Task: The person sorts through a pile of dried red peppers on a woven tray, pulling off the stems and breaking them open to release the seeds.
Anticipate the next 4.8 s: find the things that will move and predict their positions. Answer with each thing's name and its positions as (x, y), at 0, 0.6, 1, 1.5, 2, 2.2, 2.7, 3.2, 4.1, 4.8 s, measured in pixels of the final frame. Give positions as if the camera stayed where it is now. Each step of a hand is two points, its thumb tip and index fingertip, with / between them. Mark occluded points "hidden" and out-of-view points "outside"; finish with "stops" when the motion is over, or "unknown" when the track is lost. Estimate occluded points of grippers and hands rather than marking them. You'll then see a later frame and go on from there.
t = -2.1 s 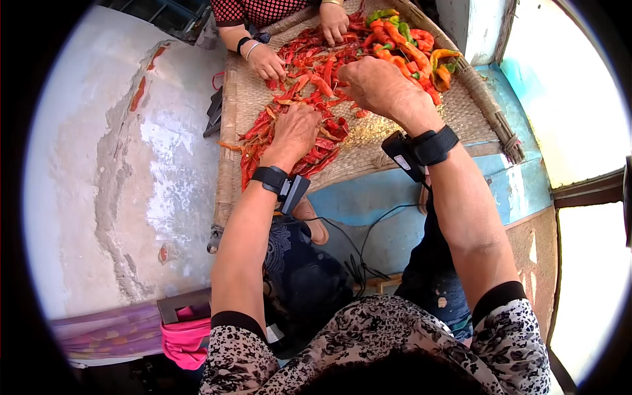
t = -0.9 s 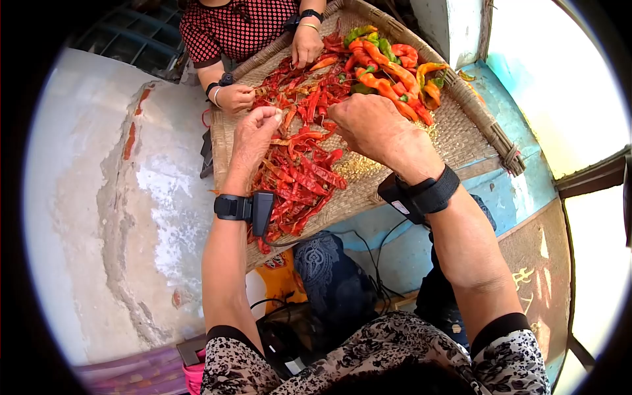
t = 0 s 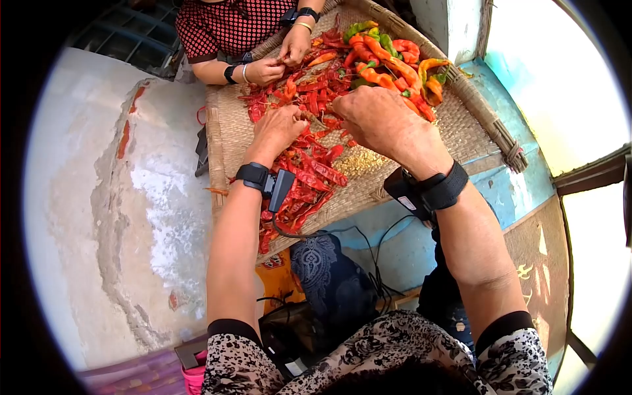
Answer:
pale yellow dried pepper: hidden (299, 114) (299, 114) (299, 114) (310, 108) (305, 109) (300, 112) (281, 96) stops
left hand: (300, 122)/(295, 115) (274, 82)/(272, 80) (300, 138)/(301, 130) (286, 117)/(290, 115) (308, 131)/(312, 123) (309, 137)/(315, 122) (303, 133)/(308, 128) (338, 142)/(318, 144) (321, 148)/(314, 144) (323, 138)/(320, 130)

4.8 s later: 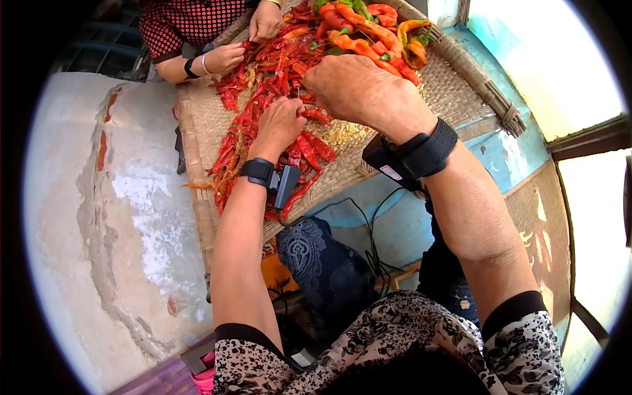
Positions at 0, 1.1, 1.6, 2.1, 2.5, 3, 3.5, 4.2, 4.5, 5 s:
long flat dried red pepper: hidden hidden (273, 156) (281, 139) (240, 75) (295, 109) hidden hidden hidden hidden
left hand: (300, 115)/(296, 107) (288, 109)/(286, 102) (292, 207)/(290, 191) (278, 161)/(272, 152) (251, 86)/(251, 84) (289, 116)/(281, 116) (305, 143)/(297, 134) (305, 128)/(301, 120) (311, 154)/(304, 143) (249, 118)/(250, 121)
right hand: (323, 90)/(326, 89) (322, 99)/(321, 95) (321, 96)/(323, 94) (321, 99)/(321, 94) (320, 97)/(322, 95) (329, 98)/(328, 95) (324, 99)/(324, 94) (321, 104)/(317, 96) (317, 103)/(316, 100) (313, 117)/(304, 111)

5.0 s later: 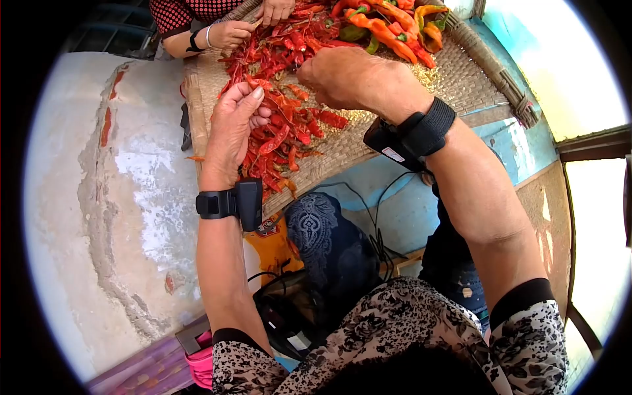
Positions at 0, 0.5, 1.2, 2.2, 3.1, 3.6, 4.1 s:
large split dried red pepper: (269, 91) (238, 120) (232, 136) (230, 122) (214, 124) (216, 141) (204, 151)
left hand: (261, 87)/(261, 90) (220, 112)/(222, 106) (198, 138)/(205, 137) (186, 144)/(202, 152) (211, 132)/(218, 131) (196, 142)/(207, 140) (186, 149)/(200, 145)
right hand: (327, 89)/(318, 82) (300, 116)/(303, 111) (279, 134)/(279, 131) (269, 100)/(275, 98) (285, 45)/(288, 28) (277, 159)/(279, 153) (274, 187)/(279, 175)

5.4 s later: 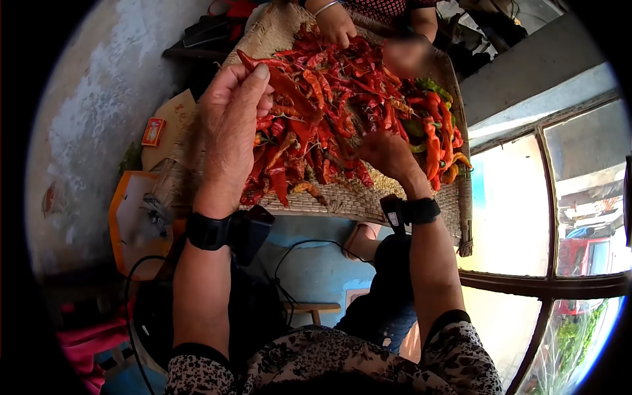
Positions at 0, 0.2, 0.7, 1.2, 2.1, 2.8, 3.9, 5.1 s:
large split dried red pepper: (283, 87) (292, 91) (307, 99) (310, 97) hidden hidden hidden hidden
slender dried red pepper: hidden hidden (382, 97) (368, 97) (368, 97) (368, 97) (368, 97) hidden
left hand: (262, 67)/(265, 74) (273, 67)/(277, 75) (290, 74)/(290, 82) (299, 73)/(299, 84) (321, 108)/(315, 112) (312, 112)/(308, 107) (309, 134)/(309, 126) (307, 117)/(303, 122)
right hand: (360, 148)/(364, 146) (348, 164)/(353, 156) (402, 118)/(403, 109) (338, 134)/(342, 123) (340, 138)/(347, 151) (317, 143)/(315, 130) (310, 139)/(311, 121) (308, 137)/(311, 146)

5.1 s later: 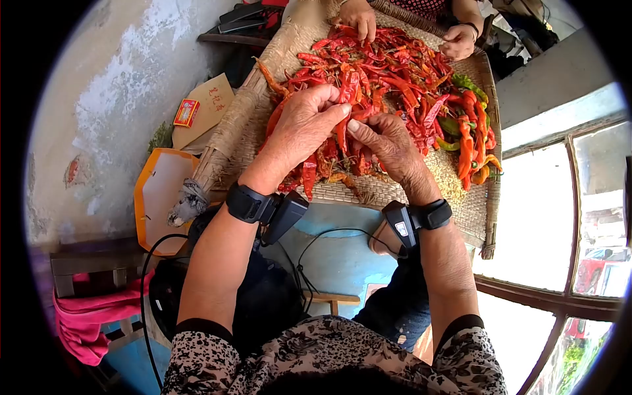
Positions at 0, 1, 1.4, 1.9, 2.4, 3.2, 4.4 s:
broad dried red pepper: (344, 120) (382, 100) (423, 80) hidden hidden hidden hidden
curved orange-red dried pepper: hidden hidden hidden hidden (321, 132) (443, 65) hidden
left hand: (347, 103)/(344, 109) (293, 88)/(300, 70) (304, 99)/(312, 87) (343, 102)/(361, 85) (307, 119)/(323, 105) (310, 126)/(306, 114) (308, 102)/(298, 92)
right hand: (348, 123)/(349, 133) (369, 113)/(375, 126) (438, 80)/(428, 82) (355, 110)/(351, 101) (424, 86)/(412, 84) (451, 86)/(447, 83) (378, 108)/(383, 92)

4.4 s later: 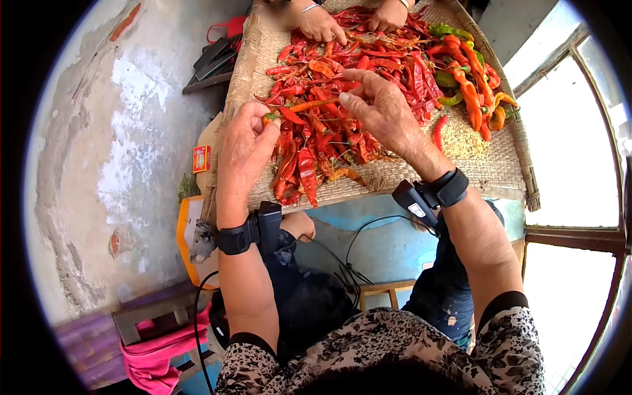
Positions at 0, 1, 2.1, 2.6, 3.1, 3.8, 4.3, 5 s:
bunch of dried red peppers with stems: (272, 119) hidden (287, 107) (295, 115) (289, 113) (282, 107) (292, 107) (313, 120)
left hand: (277, 118)/(267, 113) (368, 142)/(378, 114) (268, 117)/(266, 104) (287, 111)/(284, 100) (280, 107)/(281, 101) (276, 104)/(275, 99) (285, 104)/(285, 98) (309, 120)/(307, 108)
right hand: (342, 96)/(346, 76) (379, 52)/(382, 43) (338, 89)/(341, 93) (342, 94)/(343, 80) (336, 223)/(322, 207) (393, 80)/(396, 70) (439, 140)/(451, 136) (342, 105)/(340, 99)

